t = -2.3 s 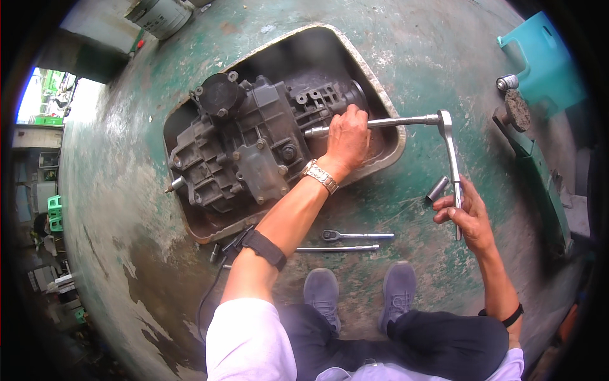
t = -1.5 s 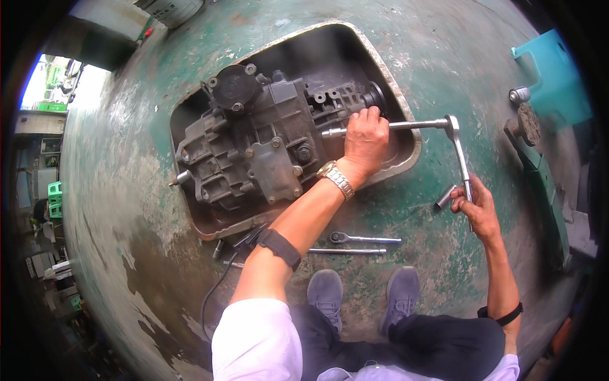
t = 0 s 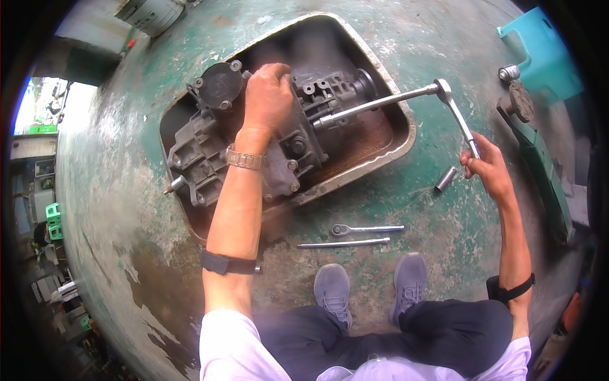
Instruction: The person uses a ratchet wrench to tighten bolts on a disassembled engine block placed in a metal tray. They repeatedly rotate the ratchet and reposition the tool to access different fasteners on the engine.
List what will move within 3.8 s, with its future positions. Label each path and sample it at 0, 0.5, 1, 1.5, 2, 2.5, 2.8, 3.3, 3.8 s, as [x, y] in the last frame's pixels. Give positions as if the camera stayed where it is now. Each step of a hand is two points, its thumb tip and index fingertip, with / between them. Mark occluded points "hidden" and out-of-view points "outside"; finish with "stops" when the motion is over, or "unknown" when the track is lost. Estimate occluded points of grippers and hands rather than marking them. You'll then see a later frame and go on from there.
long chrome ratchet wrench with extension bar and socket: [442, 90] [443, 105] [445, 96] [443, 96] [445, 91] [439, 84] [446, 76] [444, 80] [445, 83]
left hand: [285, 74]/[287, 68] [287, 74]/[289, 69] [291, 75]/[297, 68] [384, 104]/[383, 96] [394, 105]/[392, 103] [386, 103]/[385, 101] [386, 101]/[384, 96] [382, 103]/[379, 99] [376, 109]/[376, 102]
right hand: [471, 162]/[464, 131] [479, 160]/[472, 138] [470, 164]/[467, 138] [469, 165]/[469, 143] [467, 158]/[468, 140] [452, 120]/[454, 126] [460, 103]/[454, 117] [464, 107]/[460, 123] [455, 114]/[454, 127]

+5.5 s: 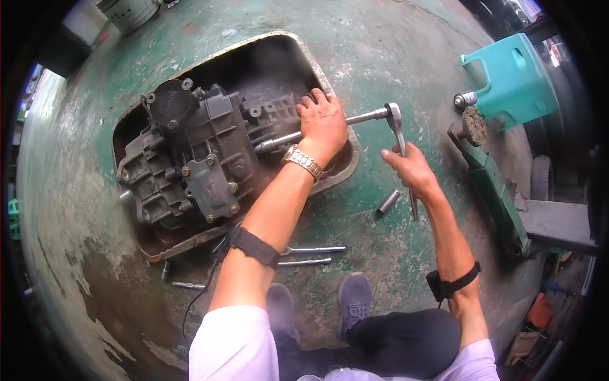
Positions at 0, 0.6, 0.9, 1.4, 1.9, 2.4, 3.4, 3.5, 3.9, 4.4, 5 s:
long chrome ratchet wrench with extension bar and socket: [393, 114] [393, 110] [394, 111] [394, 106] [390, 109] [385, 116] [354, 109] [352, 111] [344, 116] [343, 121] [368, 118]
left hand: [333, 117]/[327, 104] [332, 118]/[331, 114] [333, 119]/[331, 114] [333, 118]/[331, 112] [334, 121]/[329, 109] [324, 97]/[293, 95] [312, 108]/[284, 110] [312, 117]/[285, 111] [306, 134]/[284, 111] [306, 136]/[288, 113] [311, 122]/[293, 92]
right hand: [384, 152]/[395, 155] [388, 147]/[391, 149] [388, 146]/[390, 152] [390, 137]/[395, 153] [384, 139]/[389, 151] [378, 146]/[383, 156] [384, 141]/[384, 150] [384, 141]/[384, 150] [384, 140]/[385, 152] [382, 147]/[386, 157] [378, 152]/[384, 154]

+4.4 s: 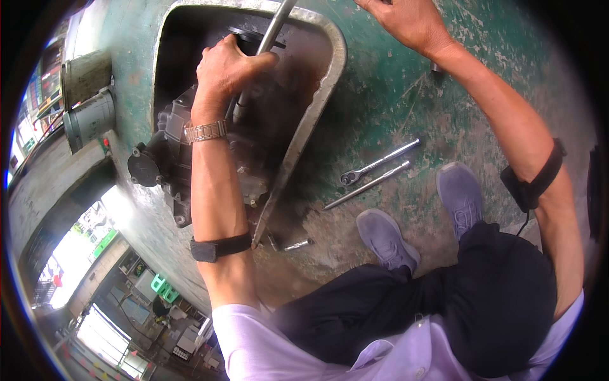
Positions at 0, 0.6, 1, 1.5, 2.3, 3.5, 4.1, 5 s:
long chrome ratchet wrench with extension bar and socket: [284, 11] outside outside [295, 1] [283, 21] [380, 1] [311, 4] [279, 59]
left hand: [269, 60]/[239, 56] [254, 48]/[221, 38] [180, 78]/[169, 93] [185, 89]/[177, 95] [182, 90]/[174, 95] [188, 86]/[178, 88] stops
right hand: outside/[382, 1] [356, 5]/outside [358, 3]/[377, 0] [364, 5]/[382, 5] [376, 11]/[389, 6] [404, 46]/[413, 59] [396, 14]/[393, 13] [406, 36]/[410, 21]

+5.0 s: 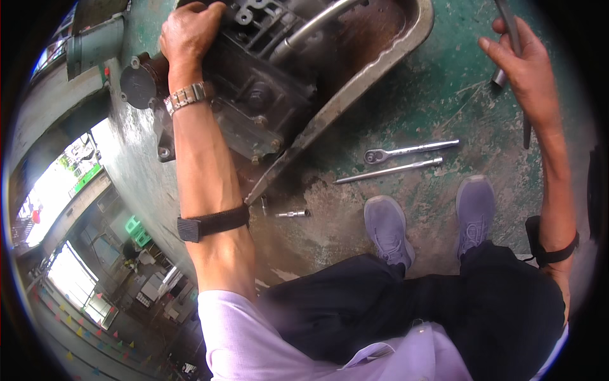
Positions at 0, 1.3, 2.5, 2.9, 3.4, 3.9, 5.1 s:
long chrome ratchet wrench with extension bar and socket: [341, 7] outside outside outside outside [473, 11] [549, 67]
left hand: [218, 7]/[203, 10] outside outside outside outside outside [501, 82]/[495, 60]
right hand: [487, 39]/[493, 29] [476, 47]/[484, 31] [477, 55]/[486, 41] [477, 51]/[484, 36] [478, 54]/[488, 45] [484, 58]/[484, 50] [526, 113]/[530, 109]

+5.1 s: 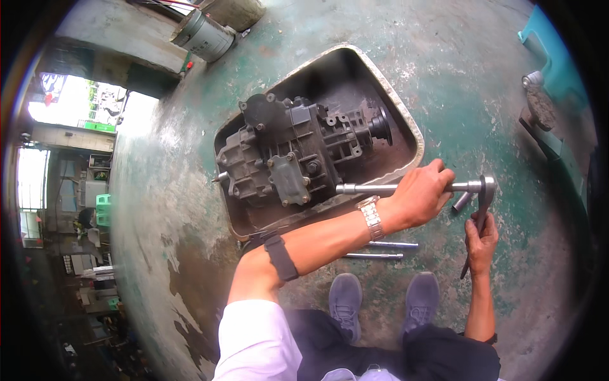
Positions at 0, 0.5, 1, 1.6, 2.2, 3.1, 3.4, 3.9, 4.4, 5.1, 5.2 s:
long chrome ratchet wrench with extension bar and socket: [486, 187] [412, 228] [424, 232] [428, 230] [423, 224] [448, 237] [459, 234] [475, 227] [477, 238] [477, 217] [475, 203]
left hand: [447, 197]/[446, 184] [398, 244]/[395, 234] [407, 244]/[407, 234] [413, 242]/[414, 236] [407, 237]/[405, 234] [416, 253]/[408, 246] [391, 244]/[387, 239] [368, 221]/[367, 216] [365, 203]/[366, 191] [396, 202]/[399, 197] [395, 196]/[396, 192]
right hand: [468, 221]/[472, 219] [418, 257]/[424, 253] [420, 254]/[426, 251] [426, 246]/[430, 250] [427, 238]/[428, 252] [430, 243]/[441, 238] [442, 238]/[452, 234] [462, 229]/[467, 226] [458, 246]/[470, 235] [465, 223]/[469, 214] [466, 207]/[466, 200]

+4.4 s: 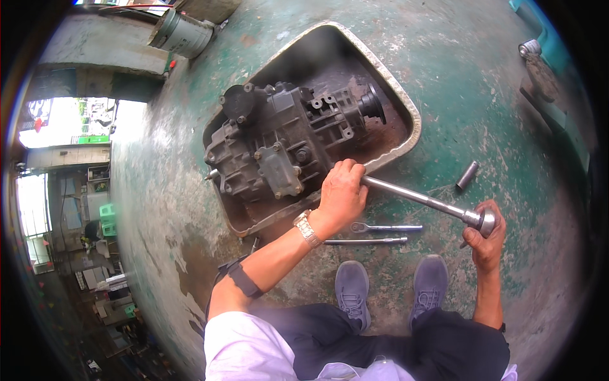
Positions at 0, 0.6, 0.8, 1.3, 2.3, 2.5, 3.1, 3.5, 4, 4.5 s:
long chrome ratchet wrench with extension bar and socket: [484, 221] [483, 198] [480, 182] [470, 145] [460, 128] [458, 123] [456, 118] [453, 119] [459, 124] [459, 126]
left hand: [362, 187]/[362, 175] [395, 184]/[398, 179] [393, 178]/[395, 174] [389, 166]/[392, 161] [393, 153]/[390, 150] [393, 150]/[389, 148] [393, 148]/[389, 147] [389, 148]/[386, 145] [212, 155]/[213, 159] [226, 168]/[225, 179]
right hand: [464, 231]/[477, 217] [471, 205]/[474, 194] [471, 187]/[470, 179] [471, 147]/[466, 150] [457, 125]/[455, 135] [455, 120]/[456, 131] [452, 116]/[455, 127] [449, 122]/[456, 128] [450, 132]/[456, 135] [456, 149]/[460, 141]

